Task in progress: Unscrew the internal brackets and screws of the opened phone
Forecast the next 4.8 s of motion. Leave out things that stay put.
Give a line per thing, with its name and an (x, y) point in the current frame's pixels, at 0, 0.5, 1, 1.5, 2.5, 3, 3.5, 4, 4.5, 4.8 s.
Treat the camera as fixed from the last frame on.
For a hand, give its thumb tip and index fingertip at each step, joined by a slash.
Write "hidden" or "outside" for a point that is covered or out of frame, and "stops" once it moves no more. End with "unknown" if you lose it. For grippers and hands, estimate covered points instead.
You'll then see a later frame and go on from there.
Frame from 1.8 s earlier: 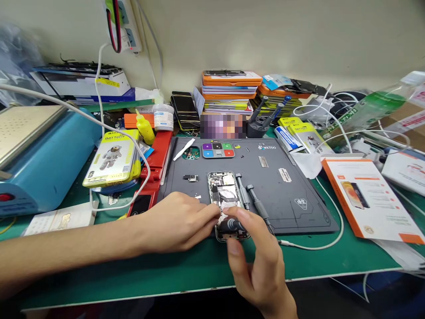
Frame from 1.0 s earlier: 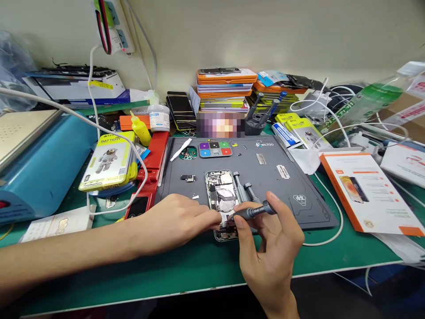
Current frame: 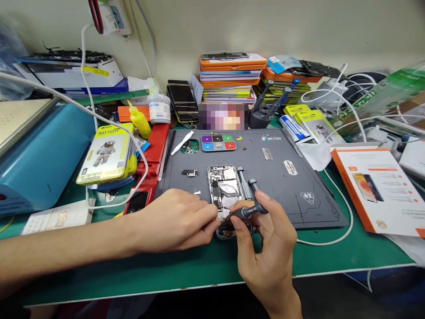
left hand: (218, 221)/(203, 226) (218, 221)/(203, 228) (219, 221)/(204, 226) (220, 222)/(206, 225) (219, 223)/(210, 223) stops
right hand: (235, 220)/(262, 195) (236, 222)/(259, 199) (233, 221)/(252, 200) (235, 221)/(257, 197) (236, 224)/(258, 202) (238, 223)/(261, 197) (238, 217)/(260, 191) stops

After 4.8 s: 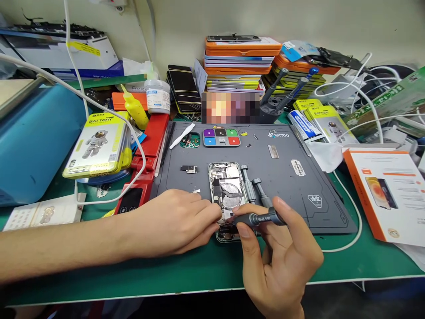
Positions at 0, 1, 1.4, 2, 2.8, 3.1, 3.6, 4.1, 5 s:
gray precision screwdriver: (255, 219) (243, 226) (243, 227) (257, 224) (268, 219) (269, 219) (272, 222) (273, 223) (278, 223)
left hand: (220, 225)/(209, 223) (221, 226)/(212, 224) (222, 225)/(214, 220) (221, 223)/(216, 217) (221, 227)/(215, 222) (222, 227)/(218, 222) (221, 231)/(220, 227) (223, 230)/(215, 229) (186, 169)/(181, 170)
right hand: (241, 224)/(273, 196) (245, 239)/(266, 219) (245, 237)/(268, 218) (239, 227)/(275, 205) (251, 223)/(291, 199) (254, 224)/(294, 201) (257, 223)/(297, 201) (256, 226)/(298, 205) (259, 227)/(300, 201)

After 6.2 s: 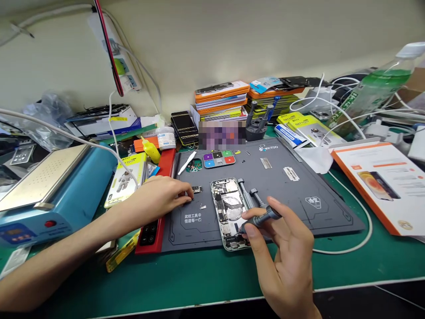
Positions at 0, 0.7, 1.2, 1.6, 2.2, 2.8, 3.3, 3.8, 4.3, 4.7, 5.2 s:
gray precision screwdriver: (260, 218) (257, 218) (239, 223) (234, 218) (232, 219) (230, 219) (231, 220) (232, 220) (231, 221) (222, 221) (228, 220)
left hand: (187, 196)/(189, 199) (188, 188)/(188, 193) (211, 211)/(213, 214) (211, 214)/(209, 221) (212, 219)/(208, 225) (213, 220)/(208, 227) (213, 221)/(206, 228) (212, 221)/(209, 228) (213, 221)/(210, 228) (212, 222)/(208, 232) (216, 222)/(212, 228)
right hand: (250, 228)/(268, 199) (248, 228)/(265, 198) (235, 229)/(247, 207) (231, 227)/(240, 202) (232, 229)/(240, 202) (233, 228)/(235, 201) (234, 229)/(236, 204) (234, 231)/(235, 205) (236, 230)/(232, 207) (232, 234)/(221, 207) (235, 232)/(226, 203)

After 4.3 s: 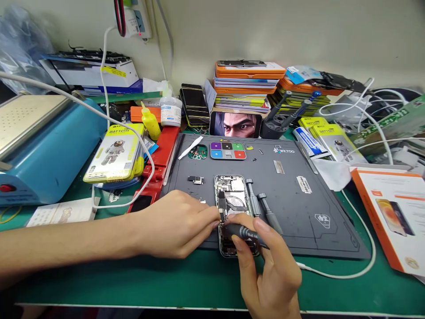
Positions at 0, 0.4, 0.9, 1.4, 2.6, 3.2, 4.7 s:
gray precision screwdriver: (242, 232) (231, 231) (238, 231) (245, 236) hidden hidden (264, 210)
gray precision screwdriver: (254, 198) (254, 198) (254, 198) (254, 198) (254, 198) (255, 196) (261, 242)
left hand: (214, 223)/(209, 228) (214, 224)/(207, 233) (220, 226)/(211, 229) (225, 230)/(220, 224) (211, 215)/(215, 225) (225, 231)/(206, 228) (224, 230)/(211, 223)
right hand: (239, 238)/(254, 222) (235, 242)/(242, 220) (239, 241)/(247, 215) (239, 239)/(269, 229) (284, 202)/(278, 193) (259, 199)/(265, 207) (250, 243)/(278, 224)

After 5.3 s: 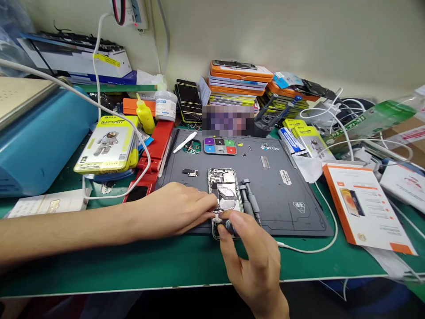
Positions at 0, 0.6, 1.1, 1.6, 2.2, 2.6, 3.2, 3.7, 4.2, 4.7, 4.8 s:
gray precision screwdriver: (230, 226) (236, 226) (237, 225) (238, 225) (245, 234) (250, 231) (280, 242) (279, 237) (283, 232) (281, 227) (279, 227)
left hand: (217, 214)/(205, 213) (216, 214)/(205, 212) (218, 220)/(205, 217) (217, 218)/(209, 215) (217, 224)/(212, 219) (216, 227)/(213, 223) (186, 163)/(180, 167) (182, 160)/(180, 164) (180, 153)/(181, 161) (183, 164)/(184, 169) (183, 164)/(183, 169)
right hand: (225, 228)/(238, 214) (233, 238)/(243, 213) (238, 235)/(250, 215) (233, 231)/(255, 211) (230, 235)/(268, 224) (238, 233)/(273, 217) (270, 239)/(314, 225) (273, 236)/(306, 219) (281, 231)/(316, 212) (281, 227)/(312, 205) (281, 227)/(312, 205)

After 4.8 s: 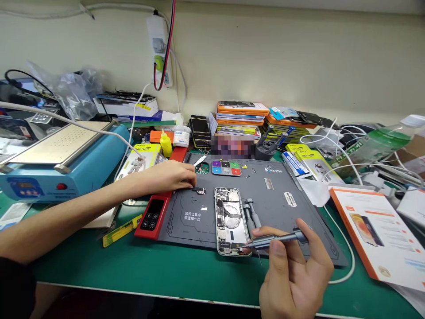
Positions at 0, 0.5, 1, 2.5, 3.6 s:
left hand: (192, 183)/(192, 188) (190, 183)/(190, 186) (188, 177)/(189, 181) stops
right hand: (273, 240)/(297, 220) (271, 238)/(293, 217) (272, 236)/(291, 219) (276, 235)/(287, 213) (272, 234)/(280, 212)

